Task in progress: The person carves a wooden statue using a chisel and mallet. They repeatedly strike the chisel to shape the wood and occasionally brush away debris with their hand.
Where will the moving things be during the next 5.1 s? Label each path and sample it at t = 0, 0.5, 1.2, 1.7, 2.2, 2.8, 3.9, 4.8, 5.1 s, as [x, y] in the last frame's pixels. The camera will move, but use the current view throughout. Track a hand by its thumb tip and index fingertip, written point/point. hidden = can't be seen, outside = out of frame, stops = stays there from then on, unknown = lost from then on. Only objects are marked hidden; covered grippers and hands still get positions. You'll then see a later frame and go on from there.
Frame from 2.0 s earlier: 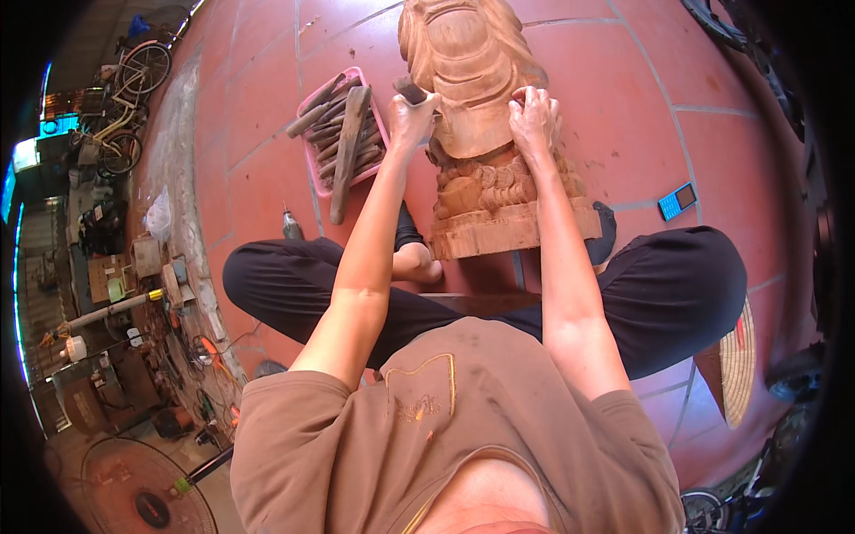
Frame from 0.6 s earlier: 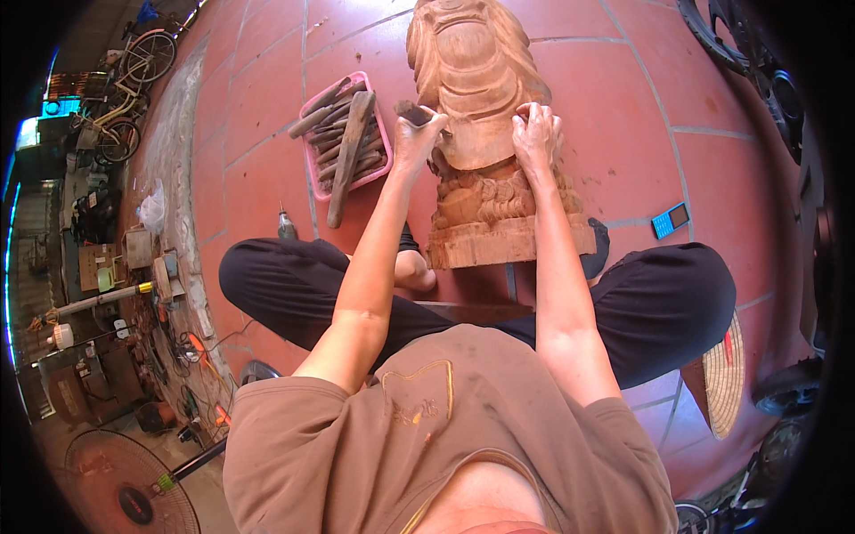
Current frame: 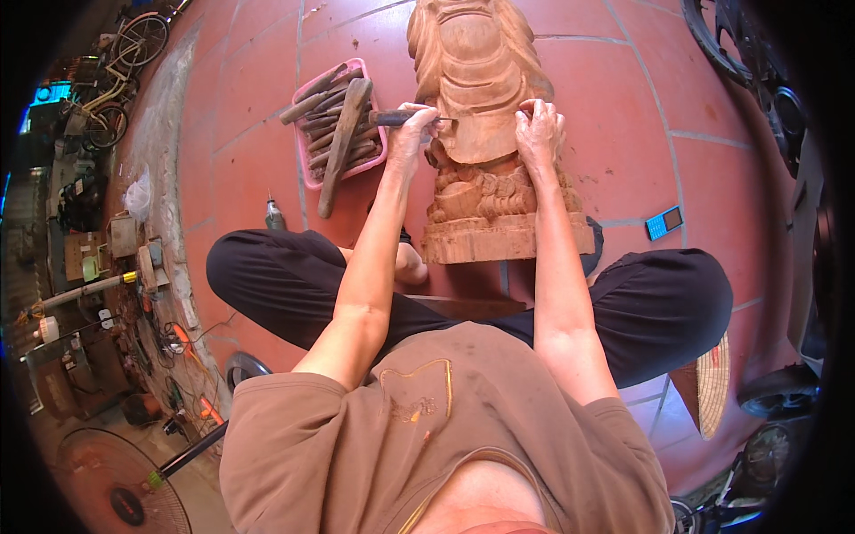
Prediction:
wooden-handled carving chisel: [406, 119] [406, 117] [412, 123] [415, 116] [420, 104] [414, 101] [368, 123] [346, 126] [349, 127]
left hand: [432, 110]/[429, 110] [434, 115]/[430, 115] [439, 123]/[433, 122] [442, 121]/[437, 121] [446, 114]/[440, 116] [437, 95]/[434, 99] [382, 105]/[383, 109] [359, 105]/[359, 104] [363, 108]/[364, 110]
right hand: [518, 112]/[524, 106] [517, 113]/[522, 106] [520, 113]/[525, 106] [521, 113]/[526, 107] [521, 114]/[526, 107] [522, 114]/[526, 107] [463, 132]/[477, 100] [412, 125]/[419, 106] [424, 144]/[422, 121]

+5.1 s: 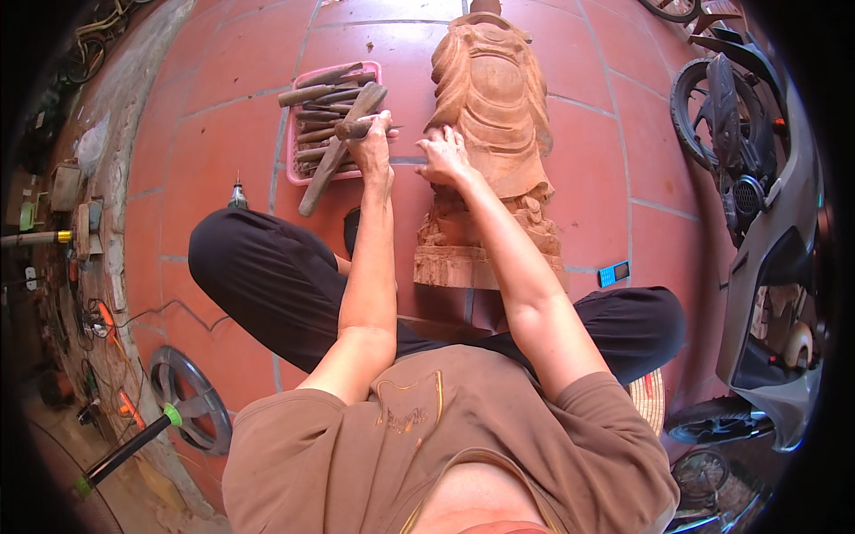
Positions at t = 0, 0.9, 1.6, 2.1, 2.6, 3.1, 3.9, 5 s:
wooden-handled carving chisel: [363, 128] [426, 107] [410, 107] [407, 107] [430, 113] [427, 112] [445, 132] [417, 127]
left hand: [385, 114]/[383, 116] [446, 104]/[438, 113] [431, 102]/[427, 108] [429, 104]/[426, 111] [449, 113]/[442, 118] [447, 108]/[441, 113] [457, 126]/[449, 124] [438, 121]/[434, 122]
right hand: [424, 165]/[425, 142] [490, 129]/[499, 115] stops

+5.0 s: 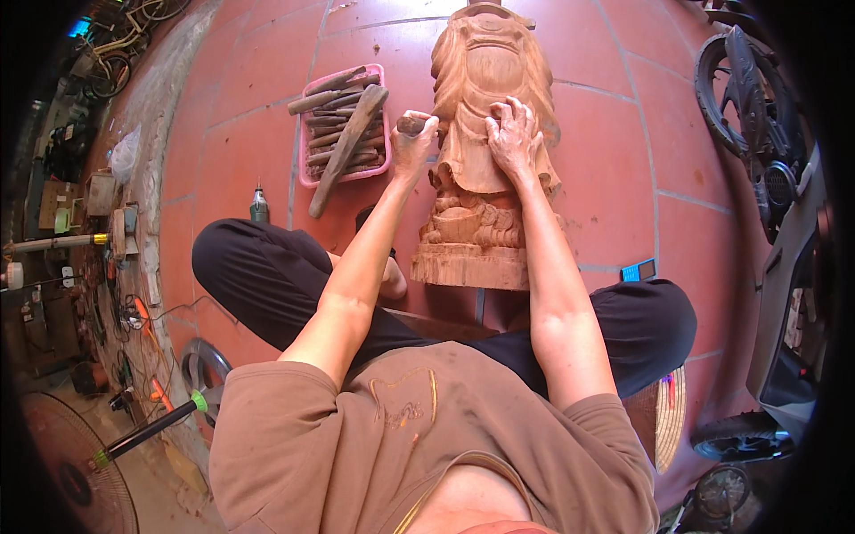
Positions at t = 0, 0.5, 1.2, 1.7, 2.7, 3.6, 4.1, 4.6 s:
wooden-handled carving chisel: [413, 127] [418, 138] [399, 143] [403, 142] [394, 140] [385, 139] [391, 134] [396, 126]
left hand: [434, 119]/[430, 120] [438, 134]/[436, 132] [422, 133]/[421, 134] [424, 132]/[423, 134] [412, 130]/[410, 129] [404, 125]/[403, 126] [408, 126]/[406, 127] [410, 114]/[411, 114]

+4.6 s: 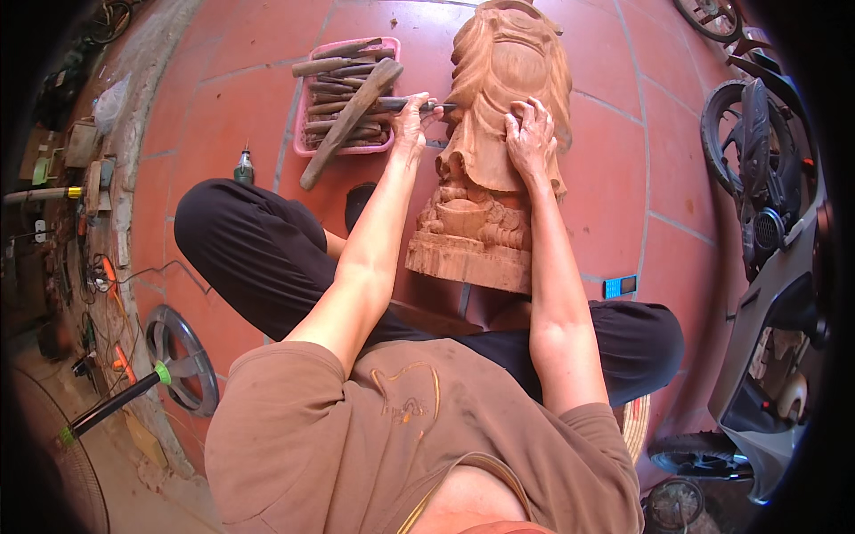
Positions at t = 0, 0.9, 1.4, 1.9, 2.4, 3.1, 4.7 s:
wooden-handled carving chisel: [407, 104] [402, 113] [411, 100] [446, 90] [454, 113] stops
left hand: [425, 95]/[425, 96] [418, 102]/[416, 102] [430, 95]/[424, 89] [468, 89]/[468, 84] [471, 111]/[470, 99] [469, 106]/[466, 94] [463, 107]/[461, 101]

